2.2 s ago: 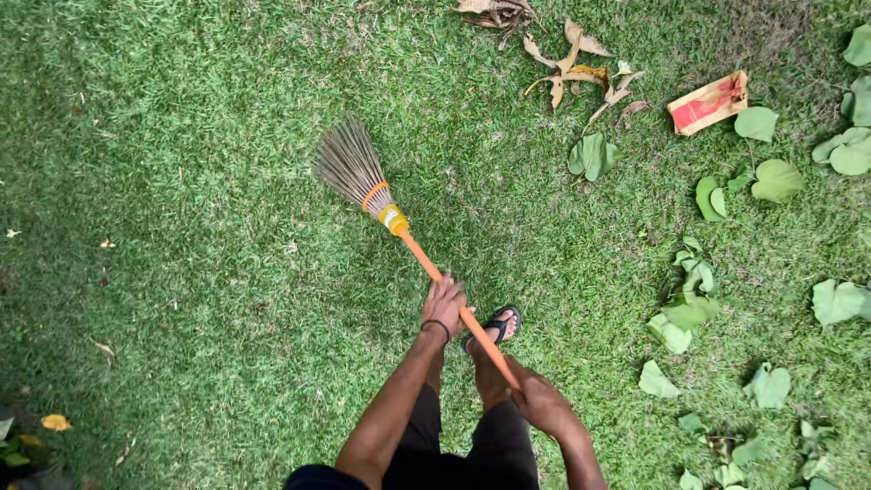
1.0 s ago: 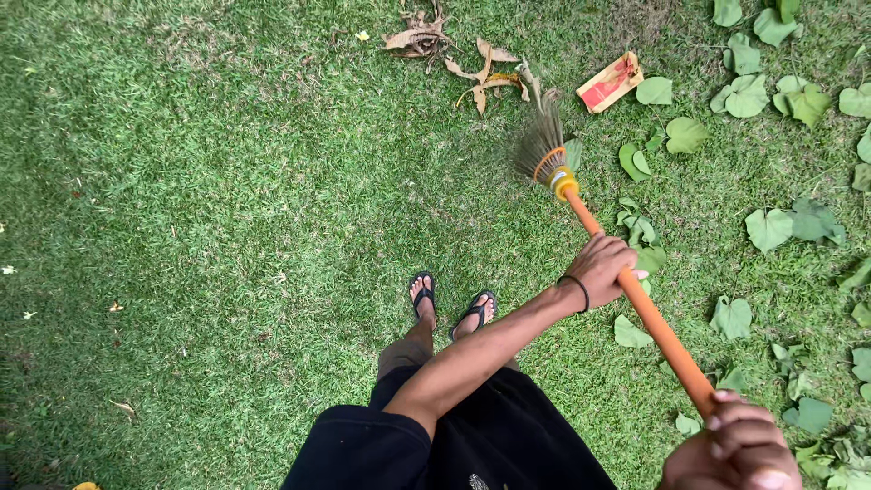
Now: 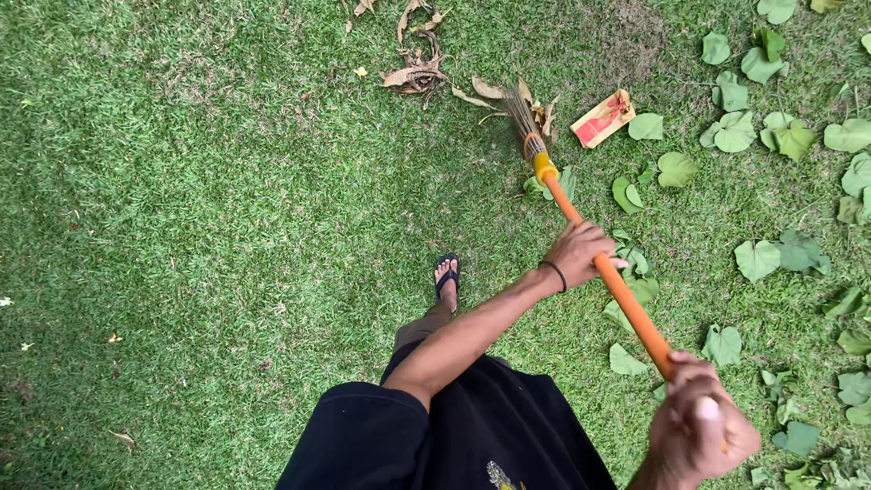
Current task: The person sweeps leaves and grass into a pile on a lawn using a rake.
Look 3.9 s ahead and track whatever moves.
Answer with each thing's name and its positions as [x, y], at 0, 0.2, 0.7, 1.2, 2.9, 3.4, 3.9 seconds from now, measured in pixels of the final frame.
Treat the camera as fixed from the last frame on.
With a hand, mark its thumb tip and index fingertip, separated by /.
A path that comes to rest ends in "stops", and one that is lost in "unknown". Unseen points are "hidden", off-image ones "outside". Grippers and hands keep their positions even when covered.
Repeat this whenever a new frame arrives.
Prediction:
orange-handled stick broom: [581, 231] [541, 226] [532, 185] [483, 157] [501, 16] [415, 7] outside
bunch of dry brown leaves: [476, 90] [468, 77] [462, 62] [426, 32] outside [518, 15] [518, 15]
left hand: [614, 267]/[605, 261] [576, 265]/[580, 255] [555, 212]/[568, 201] [512, 202]/[540, 178] [526, 95]/[538, 75] [446, 77]/[453, 66] [432, 49]/[439, 32]
right hand: [698, 402]/[673, 419] [757, 411]/[702, 419] [580, 278]/[576, 306] [708, 296]/[682, 322] [587, 91]/[618, 79] [438, 37]/[440, 75] outside/[467, 33]

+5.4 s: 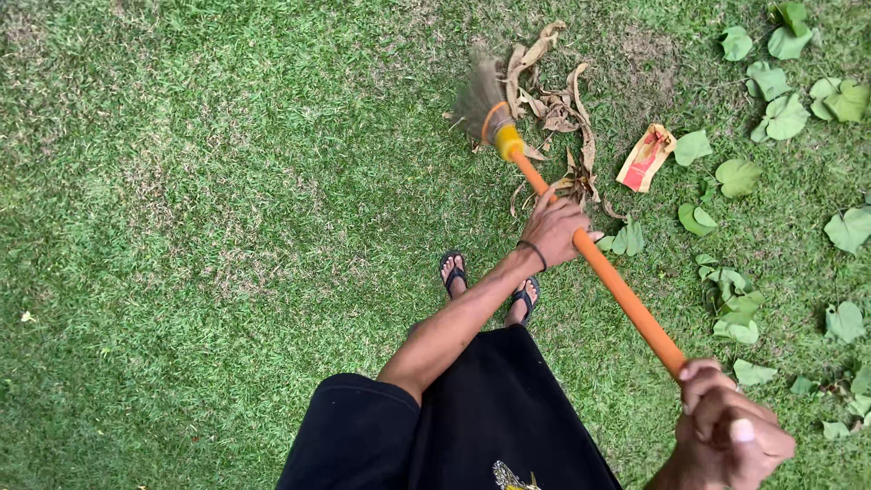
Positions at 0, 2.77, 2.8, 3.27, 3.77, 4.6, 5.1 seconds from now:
orange-handled stick broom: [558, 207] [689, 283] [672, 282] [638, 235] [513, 172] [613, 109] [688, 80]
bunch of dry brown leaves: [561, 116] [630, 104] [633, 103] [636, 94] [607, 86] stops
red and yellow paper packet: [646, 158] [646, 158] [646, 158] [703, 165] [650, 157] stops
left hand: [594, 238]/[585, 232] [726, 324]/[694, 323] [699, 320]/[678, 313] [648, 258]/[632, 256] [534, 184]/[528, 183] [628, 149]/[618, 150] [694, 142]/[697, 127]
right hand: [721, 422]/[702, 439] outside outside [625, 452]/[648, 472] [616, 308]/[605, 331] [833, 205]/[807, 242] outside

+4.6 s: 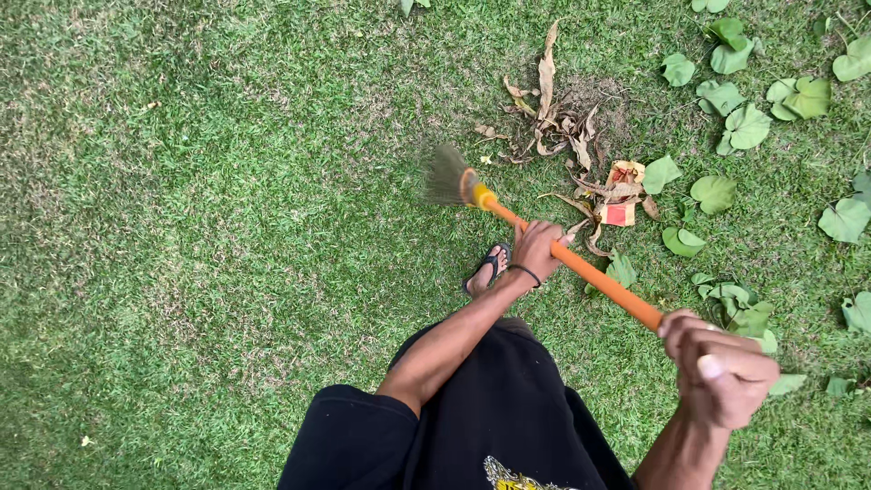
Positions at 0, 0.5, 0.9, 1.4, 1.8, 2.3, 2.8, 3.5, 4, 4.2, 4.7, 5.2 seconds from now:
orange-handled stick broom: [536, 235] [597, 197] [601, 160] [541, 200] [561, 159] [446, 150] [418, 141] [456, 104] [422, 124] [455, 94] [416, 146] [461, 120]
bunch of dry brown leaves: [565, 133] [565, 133] [602, 105] [562, 118] stops
left hand: [571, 241]/[563, 243] [627, 234]/[626, 220] [618, 185]/[613, 187] [567, 215]/[557, 219] [602, 197]/[599, 185] [483, 167]/[475, 172] [475, 160]/[465, 170] [514, 143]/[499, 147] [463, 142]/[451, 148] [503, 122]/[493, 125] [464, 161]/[454, 176] [522, 156]/[510, 158]
right hand: [704, 369]/[698, 392] [830, 376]/[797, 375] [709, 315]/[697, 334] [682, 316]/[677, 339] [845, 362]/[821, 354] [557, 218]/[550, 245] [599, 199]/[592, 237] [590, 213]/[602, 250] [486, 186]/[505, 215] [490, 195]/[516, 220] [510, 193]/[528, 218] [613, 231]/[608, 273]

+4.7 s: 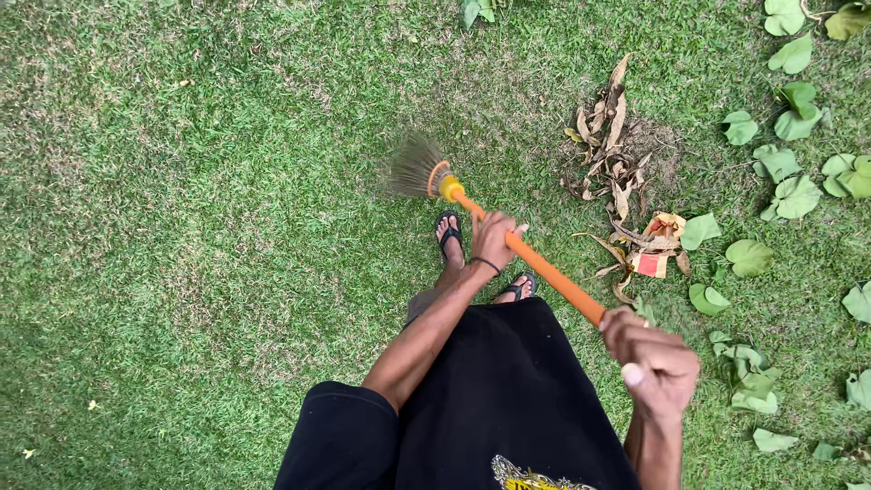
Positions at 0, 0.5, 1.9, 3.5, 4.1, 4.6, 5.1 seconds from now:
orange-handled stick broom: [495, 227] [556, 222] [474, 179] [480, 172] [482, 124] [504, 74] outside
left hand: [528, 224]/[515, 237] [599, 245]/[584, 244] [505, 182]/[497, 188] [541, 195]/[525, 203] [542, 149]/[522, 161] [557, 115]/[544, 123] [582, 47]/[570, 44]
right hand: [634, 371]/[639, 383] [754, 461]/[733, 486] [575, 315]/[579, 333] [707, 347]/[678, 368] [680, 309]/[662, 343] [632, 179]/[616, 217] [778, 135]/[755, 159]

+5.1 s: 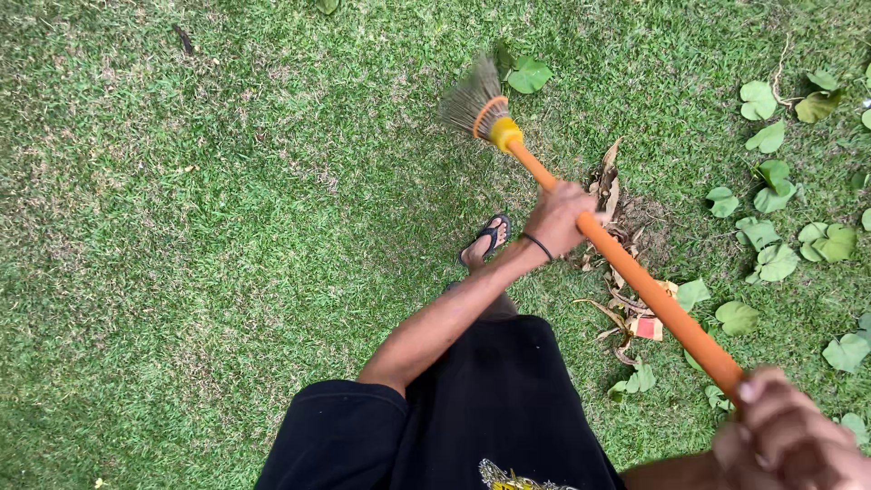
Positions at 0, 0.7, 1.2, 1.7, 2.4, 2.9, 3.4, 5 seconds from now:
orange-handled stick broom: [561, 196] [633, 140] [546, 172] [558, 126] [509, 60] [328, 71] outside outside
broad green leaf: [528, 75] [628, 31] [617, 81] stops
left hand: [597, 221]/[586, 220] [671, 182]/[650, 185] [582, 190]/[566, 200] [599, 164]/[588, 154] [547, 115]/[546, 108] [384, 106]/[385, 94] [369, 42]/[367, 26] outside
right hand: [794, 459]/[774, 458] [773, 369]/[766, 384] [722, 308]/[715, 325] [820, 313]/[798, 342] [566, 192]/[590, 208] [390, 95]/[408, 129] outside/[392, 49] outside

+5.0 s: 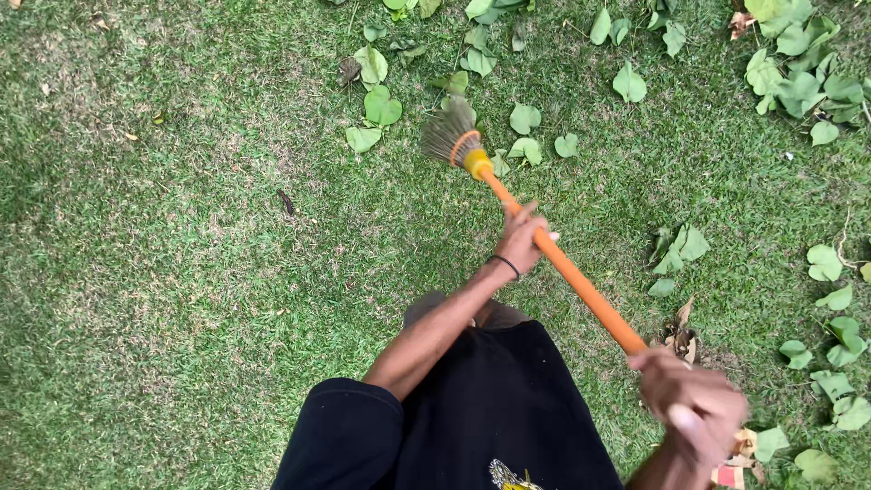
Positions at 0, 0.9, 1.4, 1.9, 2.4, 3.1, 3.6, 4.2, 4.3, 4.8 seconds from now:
orange-handled stick broom: [525, 223] [511, 217] [393, 195] [364, 165] [341, 159] [311, 164] [302, 195] [318, 166] [317, 175] [429, 164]
bright green heart-shaped leaf: [382, 106] [382, 106] [386, 103] [445, 91] [445, 91] [445, 91] [445, 91] [445, 91] [445, 91] hidden
left hand: [546, 242]/[546, 237] [543, 253]/[538, 247] [434, 208]/[429, 209] [412, 193]/[411, 185] [390, 178]/[385, 175] [373, 183]/[371, 161] [357, 206]/[353, 189] [379, 192]/[381, 178] [371, 197]/[375, 184] [483, 199]/[493, 188]
right hand: [667, 415]/[656, 428] [648, 454]/[646, 487] [412, 313]/[444, 332] [437, 341]/[461, 356] [342, 242]/[379, 265] [314, 244]/[342, 262] [374, 218]/[369, 246] [389, 248]/[397, 269] [355, 244]/[371, 263] [339, 284]/[364, 309]

